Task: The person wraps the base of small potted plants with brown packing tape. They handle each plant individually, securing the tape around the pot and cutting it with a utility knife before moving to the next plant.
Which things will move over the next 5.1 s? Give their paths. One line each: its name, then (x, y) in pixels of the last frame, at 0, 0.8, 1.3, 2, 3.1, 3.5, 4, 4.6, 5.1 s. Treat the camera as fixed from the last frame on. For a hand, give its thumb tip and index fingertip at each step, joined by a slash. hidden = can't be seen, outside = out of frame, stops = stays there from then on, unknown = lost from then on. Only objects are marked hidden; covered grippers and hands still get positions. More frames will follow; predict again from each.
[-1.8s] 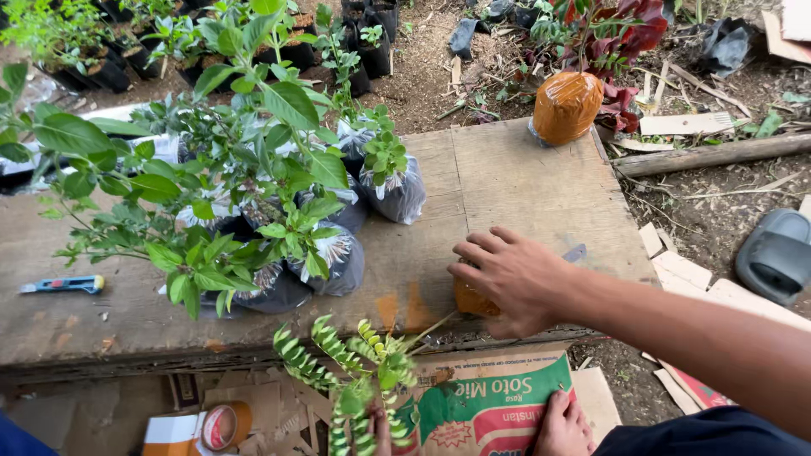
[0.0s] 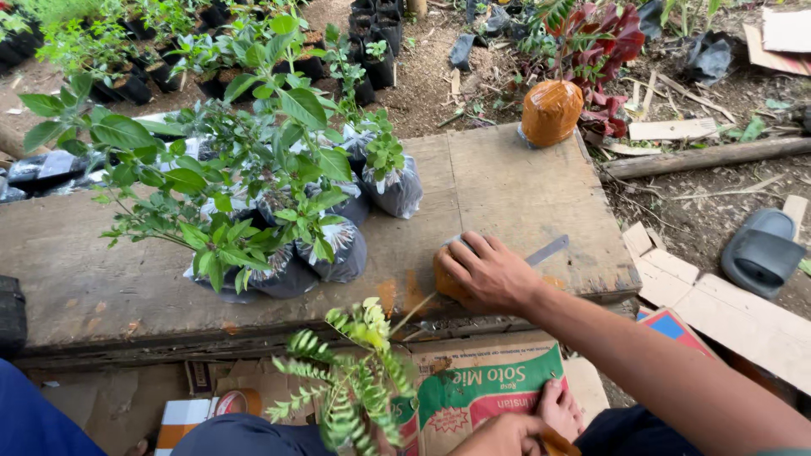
feathery-leaved seedling with tape-wrapped base: (456, 276) (458, 264) (458, 264) (458, 264) (470, 262) (475, 271) (456, 250) (383, 275) (386, 227)
roll of brown packing tape: (555, 443) (490, 221) (478, 242) (492, 305) (491, 291) (519, 292) (513, 265) (478, 264) (457, 248)
left hand: outside/(572, 446) (478, 184)/(480, 184) (455, 180)/(449, 179) (440, 217)/(437, 225) (504, 243)/(462, 238) (493, 240)/(460, 264) (434, 219)/(451, 228) (350, 235)/(406, 225) (351, 214)/(401, 199)
right hand: (455, 293)/(439, 251) (492, 268)/(490, 236) (489, 262)/(497, 249) (477, 286)/(483, 293) (486, 282)/(488, 294) (514, 274)/(512, 291) (507, 249)/(524, 270) (465, 248)/(502, 264) (448, 227)/(466, 241)

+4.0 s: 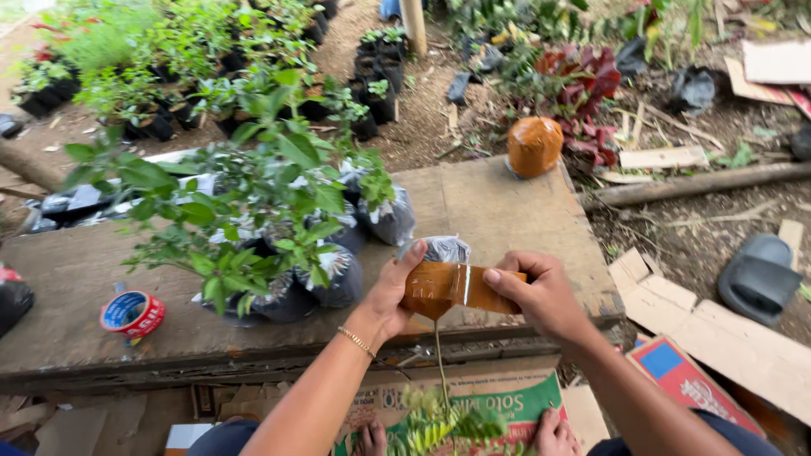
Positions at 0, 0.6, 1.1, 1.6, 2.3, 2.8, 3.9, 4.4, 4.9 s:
feathery-leaved seedling with tape-wrapped base: (436, 276) (364, 299) (368, 256) (329, 278) (364, 286) (371, 293) (367, 312) (385, 307) (359, 311)
roll of brown packing tape: (498, 290) (460, 289) (437, 274) (446, 298) (465, 294) (445, 314) (440, 347) (462, 315) (428, 372)
left hand: (421, 247)/(440, 255) (342, 263)/(396, 253) (343, 243)/(392, 228) (338, 278)/(384, 235) (330, 264)/(396, 249) (349, 269)/(410, 258) (353, 294)/(425, 262) (355, 268)/(423, 254) (365, 318)/(414, 271)
right hand: (492, 275)/(509, 295) (446, 274)/(482, 289) (428, 255)/(446, 268) (446, 289)/(484, 297) (464, 266)/(497, 293) (447, 303)/(489, 308) (437, 382)/(482, 352) (452, 322)/(497, 328) (438, 407)/(471, 377)

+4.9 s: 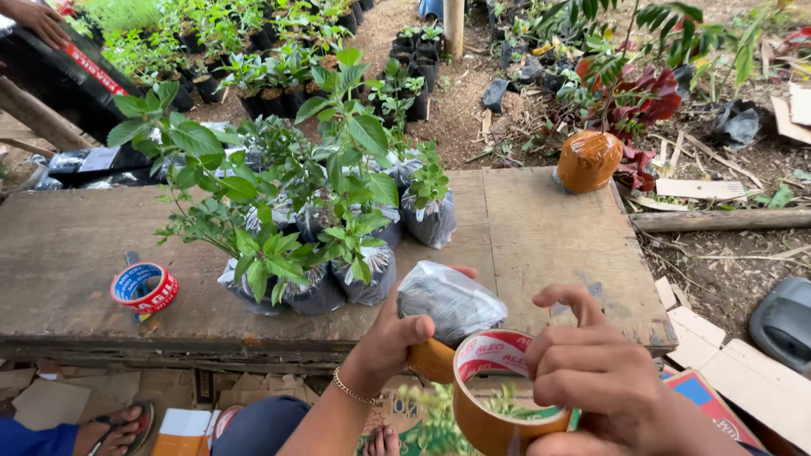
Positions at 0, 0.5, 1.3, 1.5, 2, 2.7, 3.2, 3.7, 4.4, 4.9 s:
feathery-leaved seedling with tape-wrapped base: (446, 317) (456, 337) (457, 327) (455, 340) (468, 305) (458, 349) (464, 308) (459, 318) (477, 321) (492, 298)
roll of brown packing tape: (507, 393) (548, 368) (519, 393) (543, 354) (534, 345) (543, 333) (538, 341) (497, 402) (528, 388) (507, 350)
left hand: (428, 323)/(468, 277) (397, 300)/(468, 273) (405, 313)/(466, 273) (388, 307)/(477, 286) (420, 288)/(465, 266) (409, 294)/(480, 301) (420, 306)/(454, 272) (421, 325)/(472, 282) (505, 255)/(476, 293) (535, 276)/(507, 271)
right hand: (524, 436)/(555, 404) (560, 414)/(590, 395) (515, 433)/(566, 408) (531, 384)/(584, 384) (495, 386)/(553, 388) (525, 368)/(588, 369) (503, 373)/(544, 383) (506, 449)/(560, 413) (544, 370)/(536, 400) (525, 334)/(515, 359)

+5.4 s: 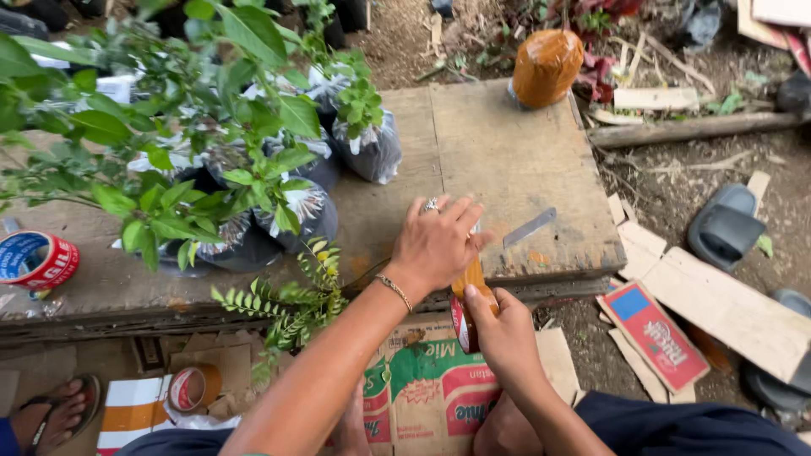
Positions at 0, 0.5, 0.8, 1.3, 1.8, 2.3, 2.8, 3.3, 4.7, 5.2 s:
feathery-leaved seedling with tape-wrapped base: (454, 241) (445, 242) (445, 242) (445, 242) (445, 242) (432, 243) (434, 250) (593, 163) (486, 83) (495, 75)
roll of brown packing tape: (468, 319) (483, 312) (489, 316) (491, 318) (488, 319) (470, 357) (435, 382) hidden (470, 341) (464, 343)
bare utility knife blade: (530, 228) (530, 228) (532, 234) (498, 250) (523, 250) (547, 225) stops
left hand: (491, 234)/(481, 197) (477, 300)/(455, 285) (486, 304)/(455, 274) (489, 309)/(455, 272) (485, 307)/(478, 286) (493, 335)/(494, 318) (443, 380)/(451, 362) (406, 370)/(417, 361) (470, 353)/(480, 346) (465, 352)/(473, 345)
right hand: (473, 289)/(471, 306) (525, 272)/(517, 260) (542, 236)/(542, 221) (542, 250)/(525, 238) (553, 244)/(535, 243) (423, 272)/(415, 212) (450, 283)/(412, 218) (613, 172)/(602, 136) (454, 97)/(527, 67) (469, 90)/(534, 73)

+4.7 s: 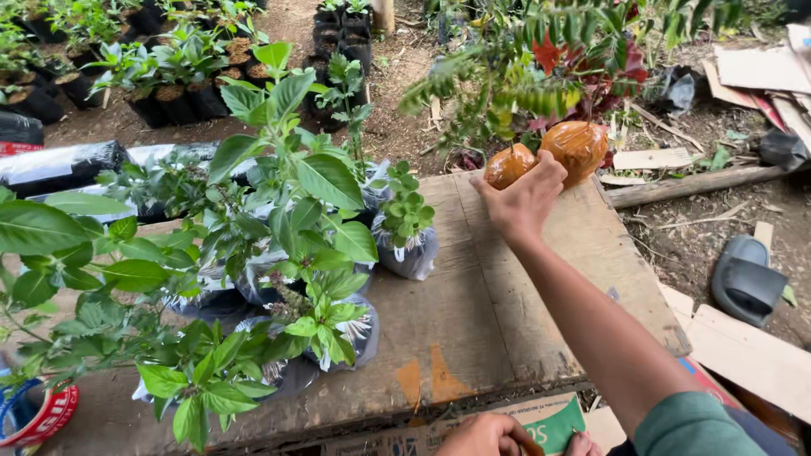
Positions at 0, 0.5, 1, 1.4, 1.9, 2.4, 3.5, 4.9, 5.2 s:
roll of brown packing tape: (525, 442) (517, 444) (473, 391) (439, 356) (418, 350) (421, 344) (513, 391) (579, 360) (576, 359)
small round-leaved plant in plastic bag: (407, 238) (407, 238) (407, 238) (405, 228) (482, 320) (469, 303) (495, 322) stops
left hand: outside/(535, 447) outside/(526, 444) (478, 374)/(477, 354) (438, 347)/(430, 329) (411, 336)/(405, 322) (417, 336)/(409, 320) (494, 393)/(483, 369) (473, 348)/(452, 352) (484, 338)/(453, 347)
right hand: (475, 180)/(548, 151) (492, 174)/(556, 156) (495, 197)/(548, 179) (393, 264)/(422, 199) (508, 335)/(470, 299) (468, 345)/(504, 253) (534, 437)/(525, 370) (563, 354)/(591, 354) (552, 359)/(580, 353)

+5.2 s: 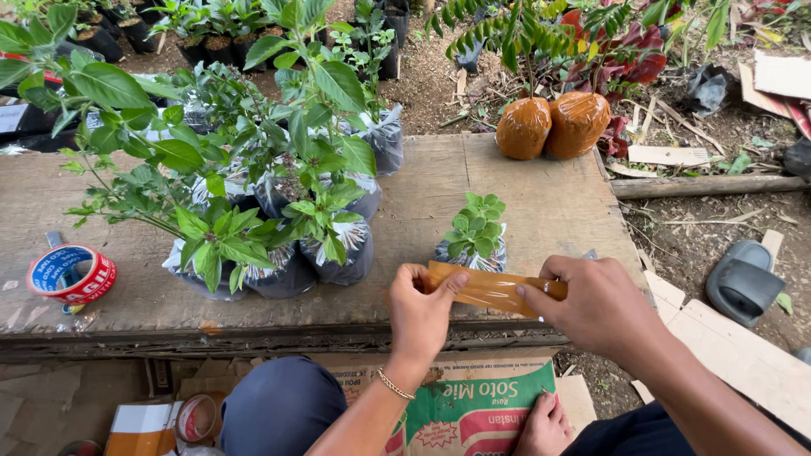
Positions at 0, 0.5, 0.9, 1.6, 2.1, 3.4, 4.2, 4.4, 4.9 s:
roll of brown packing tape: (542, 298) (539, 281) (533, 272) (522, 273) (519, 280) (470, 315) (478, 319) stops
bare utility knife blade: (590, 255) (590, 255) (590, 255) (590, 255) (590, 255) (566, 278) (492, 273) (465, 272) (460, 269)
left hand: (465, 273)/(436, 280) (449, 256)/(426, 272) (449, 253)/(424, 271) (449, 237)/(431, 266) (419, 256)/(412, 249) (476, 298)/(446, 283) (485, 303)/(478, 285) stops
right hand: (520, 292)/(547, 293) (520, 267)/(546, 273) (516, 258)/(543, 272) (503, 258)/(532, 272) (503, 259)/(528, 274) (575, 286)/(556, 264) (545, 284)/(532, 270) (519, 289)/(499, 268) (508, 296)/(485, 269)

